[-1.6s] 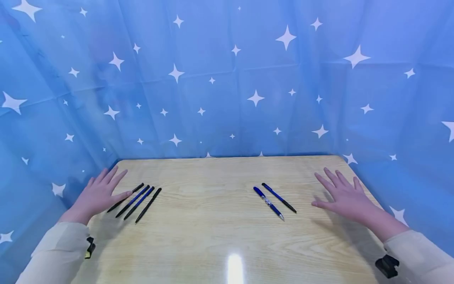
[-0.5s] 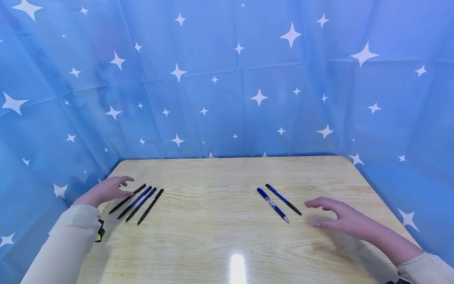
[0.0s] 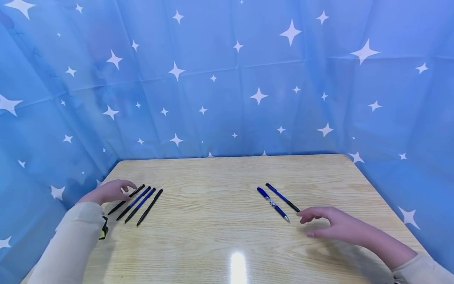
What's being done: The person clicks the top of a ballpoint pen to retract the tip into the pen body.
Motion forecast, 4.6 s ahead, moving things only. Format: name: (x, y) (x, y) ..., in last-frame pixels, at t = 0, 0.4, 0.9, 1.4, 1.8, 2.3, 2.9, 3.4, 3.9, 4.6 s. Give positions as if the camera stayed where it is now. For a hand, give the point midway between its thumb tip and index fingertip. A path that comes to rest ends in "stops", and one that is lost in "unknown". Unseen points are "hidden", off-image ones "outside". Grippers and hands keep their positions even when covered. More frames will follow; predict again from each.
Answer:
black ballpoint pen: (126, 199) (126, 199) (127, 199) (126, 199) (126, 197) (137, 193) (167, 186) (191, 188) (211, 188) (232, 184)
left hand: (138, 195) (137, 202) (134, 203) (132, 203) (134, 198) (147, 194) (174, 188) (198, 192) (219, 191) (238, 188)
right hand: (309, 224) (305, 230) (303, 232) (299, 229) (292, 219) (283, 217) (274, 210) (267, 203) (265, 191) (258, 175)

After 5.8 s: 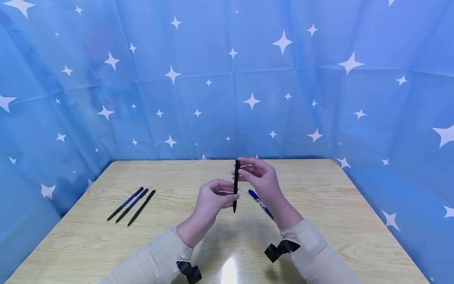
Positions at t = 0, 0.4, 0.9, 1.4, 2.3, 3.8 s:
black ballpoint pen: (236, 186) (237, 186) (238, 186) (239, 182) (212, 179) (161, 180)
left hand: (243, 191) (245, 191) (245, 190) (246, 188) (217, 181) (168, 180)
right hand: (244, 165) (244, 165) (245, 164) (246, 161) (258, 173) (269, 201)

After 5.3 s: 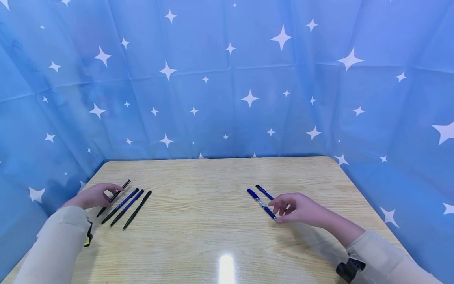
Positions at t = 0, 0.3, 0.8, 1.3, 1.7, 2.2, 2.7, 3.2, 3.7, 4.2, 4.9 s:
blue and black ballpoint pen: (121, 206) (121, 206) (121, 206) (121, 206) (121, 205) (121, 204) (120, 205) (123, 200) (138, 190) (163, 189) (191, 187)
left hand: (122, 199) (120, 202) (123, 201) (130, 199) (132, 204) (130, 207) (128, 208) (132, 202) (147, 192) (171, 189) (198, 189)
right hand: (279, 213) (279, 214) (277, 215) (277, 215) (276, 216) (274, 216) (273, 216) (264, 211) (255, 203) (251, 195) (246, 184)

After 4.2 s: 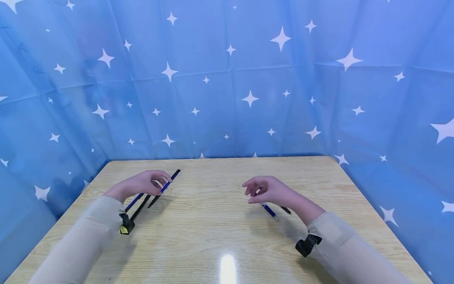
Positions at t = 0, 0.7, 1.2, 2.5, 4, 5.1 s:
blue and black ballpoint pen: (165, 188) (192, 185) (209, 187) (233, 187) (236, 185) (227, 176)
left hand: (172, 188) (198, 187) (215, 189) (238, 195) (243, 191) (234, 181)
right hand: (251, 194) (246, 183) (238, 176) (243, 166) (243, 163) (252, 160)

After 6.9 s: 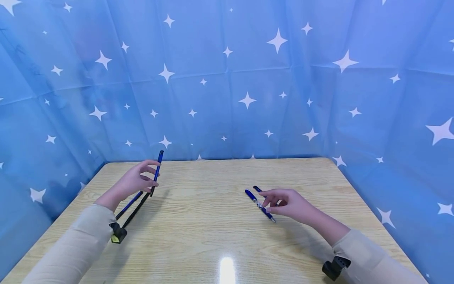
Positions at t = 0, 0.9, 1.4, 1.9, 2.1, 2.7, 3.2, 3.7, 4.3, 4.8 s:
blue and black ballpoint pen: (157, 174) (132, 183) (125, 194) (122, 199) (122, 200) stops
left hand: (163, 172) (139, 185) (131, 197) (129, 204) (128, 206) (126, 207) (129, 201) (136, 204) (135, 210) (134, 211)
right hand: (268, 202) (273, 210) (270, 212) (266, 213) (265, 213) (266, 214) (266, 213) (264, 213) (263, 214) (259, 211)

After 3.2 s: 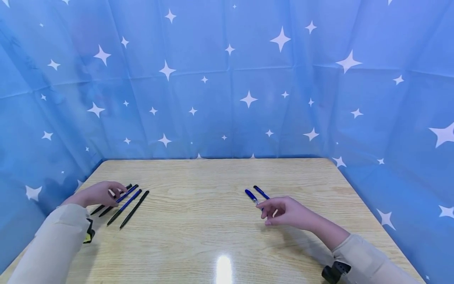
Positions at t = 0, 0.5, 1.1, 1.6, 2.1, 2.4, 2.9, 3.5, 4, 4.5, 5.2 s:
blue and black ballpoint pen: (125, 207) (125, 207) (125, 206) (125, 206) (130, 201) (139, 197) (156, 191) (179, 186) (198, 187) (214, 188) (233, 188)
left hand: (128, 200) (135, 203) (134, 209) (132, 210) (136, 204) (145, 200) (163, 194) (185, 188) (205, 191) (221, 192) (237, 191)
right hand: (267, 214) (265, 214) (264, 214) (260, 212) (255, 209) (253, 208) (250, 205) (249, 203) (250, 192) (247, 179) (247, 166)

